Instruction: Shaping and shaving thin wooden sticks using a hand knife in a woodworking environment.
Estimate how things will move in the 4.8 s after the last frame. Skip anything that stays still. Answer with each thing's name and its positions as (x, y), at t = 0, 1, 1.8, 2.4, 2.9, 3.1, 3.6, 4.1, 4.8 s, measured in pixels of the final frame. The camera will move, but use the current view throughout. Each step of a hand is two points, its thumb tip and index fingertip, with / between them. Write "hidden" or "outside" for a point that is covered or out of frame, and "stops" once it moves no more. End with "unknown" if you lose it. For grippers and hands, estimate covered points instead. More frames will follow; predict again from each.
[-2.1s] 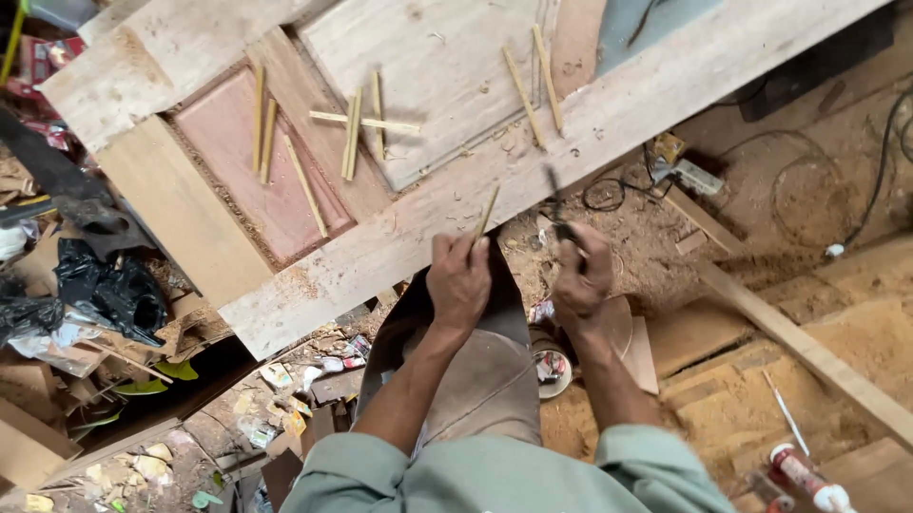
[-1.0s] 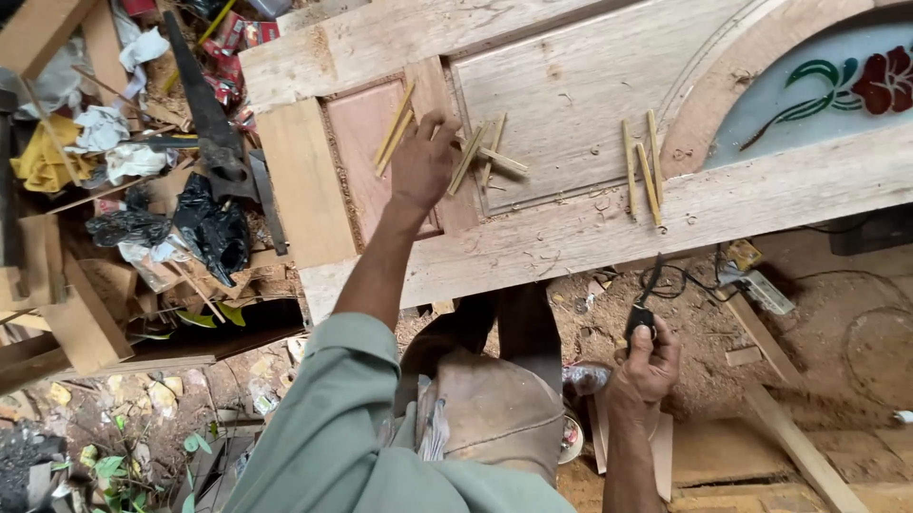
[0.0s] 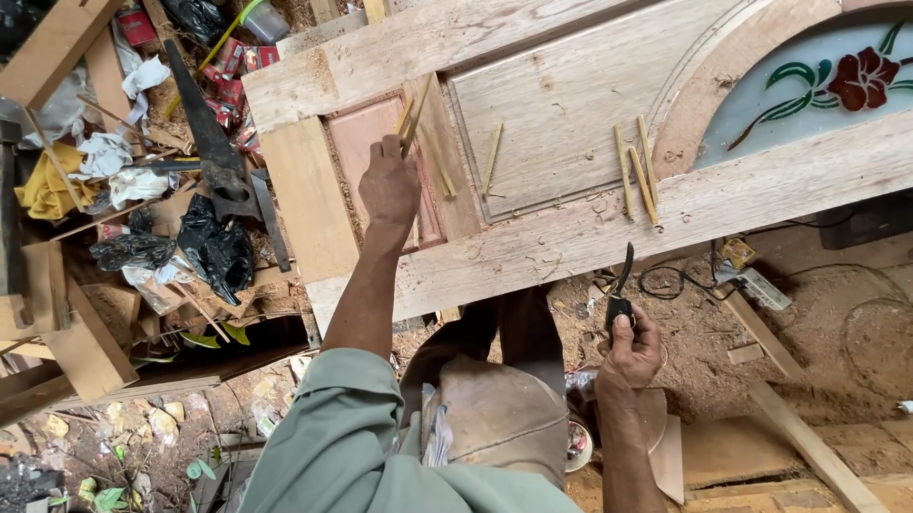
black spokeshave knife: (619, 302) (621, 305) (597, 283) (596, 293) (615, 283) (620, 286) (621, 287) (552, 281) (596, 238)
thin wooden stick: (407, 131) (446, 167) (530, 270) (543, 283) (557, 298) (555, 308) (561, 294) (558, 282) (554, 280)
thin wooden stick: (417, 117) (373, 138) stops
left hand: (413, 158)/(403, 147) (439, 175)/(438, 170) (536, 276)/(529, 265) (545, 276)/(523, 261) (534, 305)/(534, 299) (552, 318)/(558, 313) (551, 308)/(558, 309) (546, 286)/(556, 294) (543, 292)/(546, 294)
right hand: (625, 317)/(634, 308) (627, 318)/(634, 310) (571, 296)/(578, 293) (566, 308)/(578, 298) (588, 298)/(597, 291) (596, 299)/(601, 289) (624, 299)/(616, 287) (563, 300)/(551, 283) (603, 257)/(595, 242)

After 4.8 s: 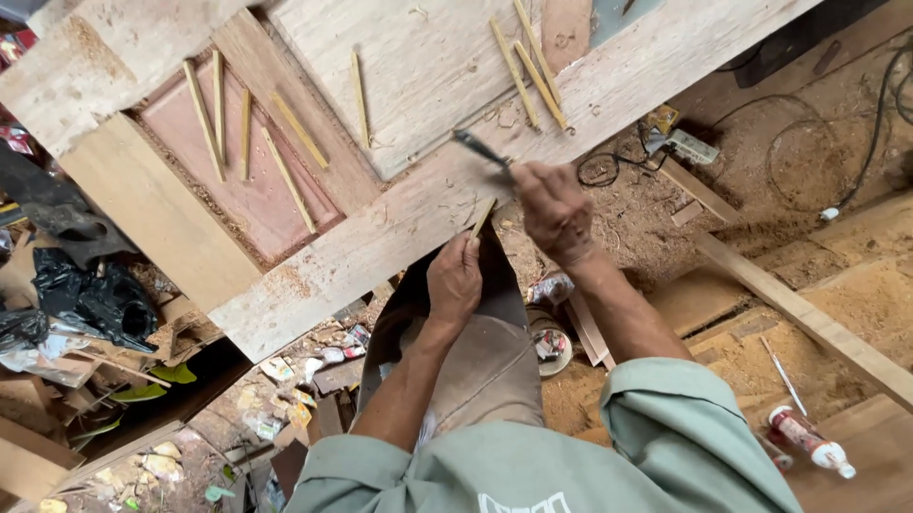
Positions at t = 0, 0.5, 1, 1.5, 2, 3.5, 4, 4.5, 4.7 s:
black spokeshave knife: (509, 165) (513, 180) (494, 201) (493, 207) (483, 221) (534, 157) (606, 238) (599, 225) (588, 223)
thin wooden stick: (479, 225) (481, 228) (481, 231) (481, 229) (479, 233) (476, 234) (527, 93) stops
left hand: (473, 241)/(478, 239) (477, 243)/(471, 238) (479, 242)/(474, 238) (481, 242)/(478, 246) (476, 242)/(477, 242) (470, 247)/(472, 256) (535, 127)/(534, 132) (296, 147)/(305, 164) (217, 156)/(213, 152)
right hand: (522, 185)/(509, 171) (531, 196)/(518, 184) (510, 213)/(501, 203) (506, 225)/(497, 214) (511, 225)/(495, 211) (538, 178)/(533, 162) (609, 251)/(616, 240) (606, 241)/(609, 235) (594, 239)/(600, 231)

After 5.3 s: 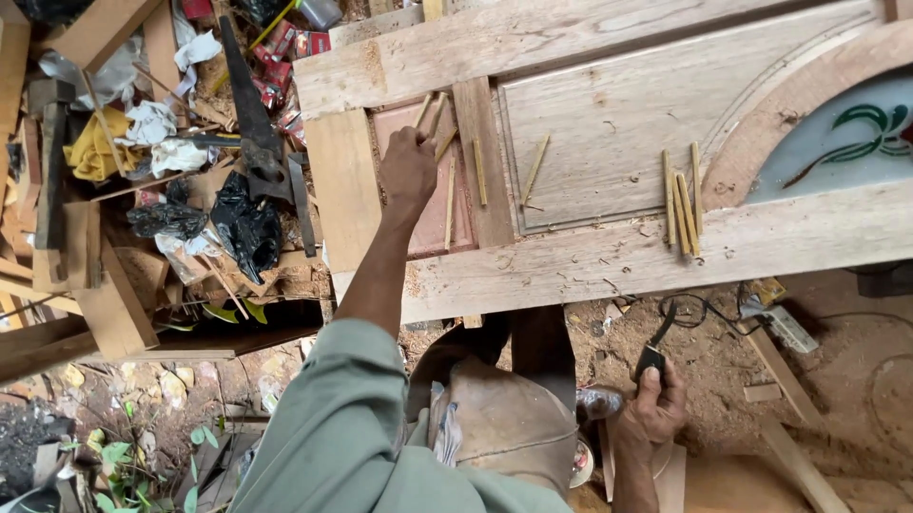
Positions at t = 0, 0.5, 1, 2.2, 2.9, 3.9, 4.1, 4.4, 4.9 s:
black spokeshave knife: (652, 356) (596, 312) (590, 332) (616, 291) (627, 272) (568, 305) (596, 283) (641, 256) (599, 290)
thin wooden stick: (419, 120) (529, 269) (567, 342) (572, 306) stops
left hand: (434, 140)/(426, 147) (528, 275)/(533, 276) (570, 348)/(568, 340) (561, 320)/(565, 327) (559, 319)/(555, 325) stops
right hand: (655, 373)/(661, 363) (570, 326)/(568, 317) (555, 352)/(566, 336) (618, 305)/(621, 290) (625, 291)/(626, 276) (578, 324)/(570, 309) (600, 301)/(598, 285) (633, 283)/(628, 266) (600, 305)/(601, 291)

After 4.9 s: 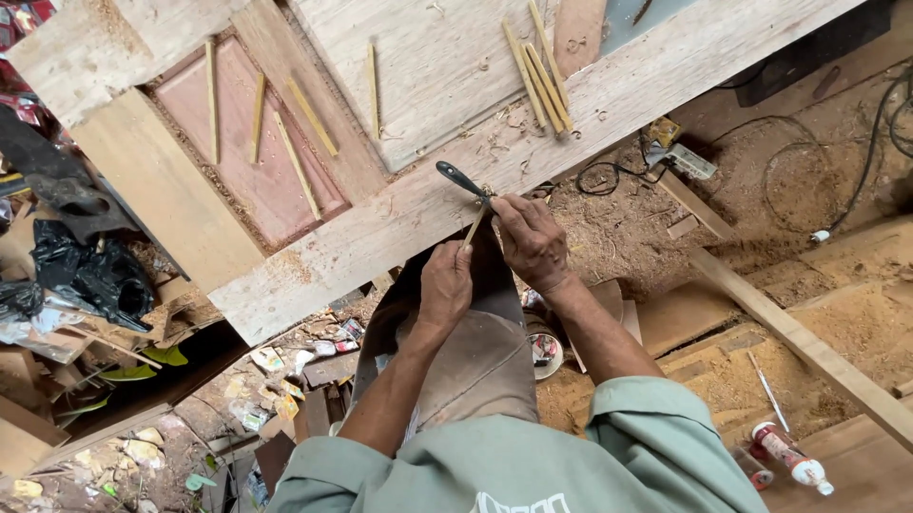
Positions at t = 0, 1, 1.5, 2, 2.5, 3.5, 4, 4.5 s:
black spokeshave knife: (488, 200) (501, 184) (487, 203) (471, 222) (557, 208) (565, 218) (525, 232) (488, 223)
thin wooden stick: (474, 228) (470, 224) (470, 233) (470, 228) (483, 203) (518, 93) stops
thin wooden stick: (257, 120) (257, 120) (257, 120) (257, 120) (257, 120) (257, 110) (308, 176) (432, 222)
left hand: (467, 242)/(469, 247) (464, 244)/(461, 251) (471, 245)/(463, 252) (468, 242)/(461, 251) (482, 219)/(474, 224) (274, 130)/(256, 124) (334, 169)/(333, 166) (440, 225)/(434, 220)
right hand: (494, 215)/(490, 200) (512, 201)/(504, 188) (496, 222)/(488, 209) (497, 231)/(484, 216) (563, 228)/(566, 210) (576, 238)/(576, 226) (501, 251)/(508, 250) (460, 252)/(464, 241)

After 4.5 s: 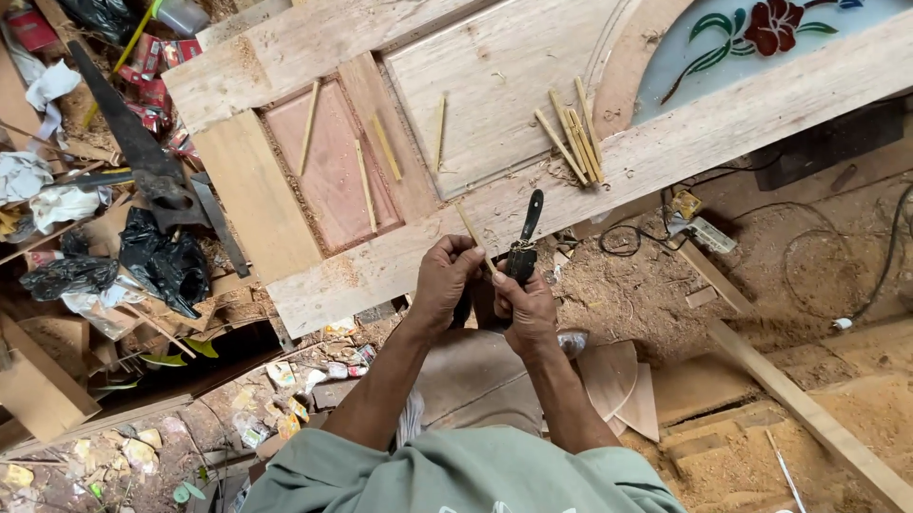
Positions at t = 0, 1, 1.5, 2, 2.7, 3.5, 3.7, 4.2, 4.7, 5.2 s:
black spokeshave knife: (522, 252) (549, 264) (559, 245) (569, 228) (534, 257) (535, 256) (546, 256) (537, 257) (524, 274) (547, 245)
thin wooden stick: (476, 242) (538, 305) (518, 278) (503, 251) (485, 251) (485, 264) (485, 277) (488, 283) (504, 277) (506, 257)
left hand: (482, 247)/(476, 244) (543, 300)/(544, 287) (493, 293)/(496, 282) (492, 267)/(505, 270) (487, 254)/(493, 254) (504, 265)/(499, 265) (489, 272)/(488, 278) (480, 275)/(488, 280) (508, 285)/(510, 284) (503, 265)/(514, 274)
right hand: (494, 275)/(499, 267) (528, 284)/(529, 274) (533, 260)/(542, 255) (552, 240)/(549, 240) (514, 278)/(519, 266) (517, 275)/(516, 266) (523, 279)/(525, 265) (512, 288)/(519, 266) (501, 295)/(506, 279) (546, 262)/(542, 253)

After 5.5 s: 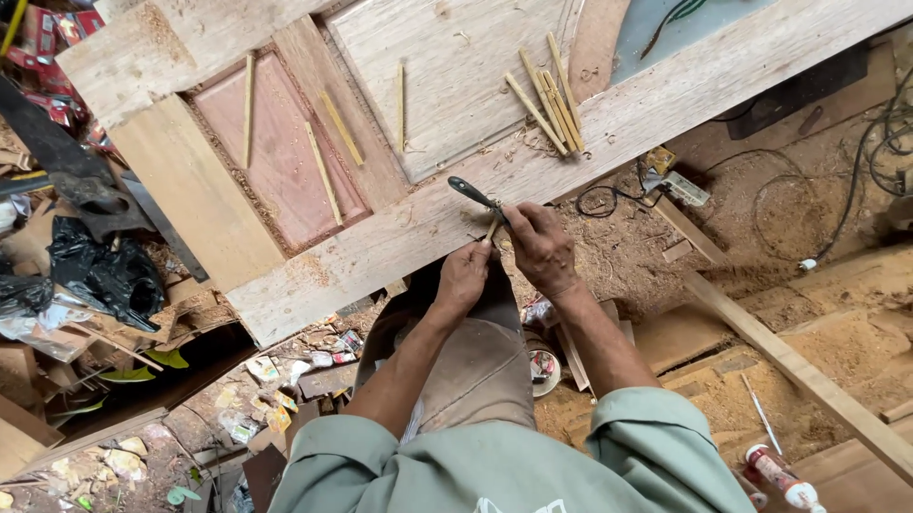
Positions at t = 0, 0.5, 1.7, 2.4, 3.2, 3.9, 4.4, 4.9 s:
black spokeshave knife: (499, 211) (477, 234) (513, 197) (499, 210) (534, 166) (487, 223) (558, 168) (608, 227)
thin wooden stick: (491, 232) (489, 229) (483, 239) (483, 241) (482, 233) (485, 233) (482, 234) (556, 114)
left hand: (487, 241)/(498, 259) (476, 246)/(484, 255) (474, 253)/(473, 250) (479, 250)/(477, 258) (477, 250)/(472, 257) (478, 248)/(472, 253) (482, 246)/(475, 256) (551, 148)/(533, 157)
right hand: (507, 224)/(503, 208) (494, 253)/(477, 238) (526, 213)/(515, 197) (507, 227)/(502, 212) (538, 199)/(528, 182) (510, 237)/(494, 224) (560, 192)/(559, 175) (609, 241)/(614, 228)

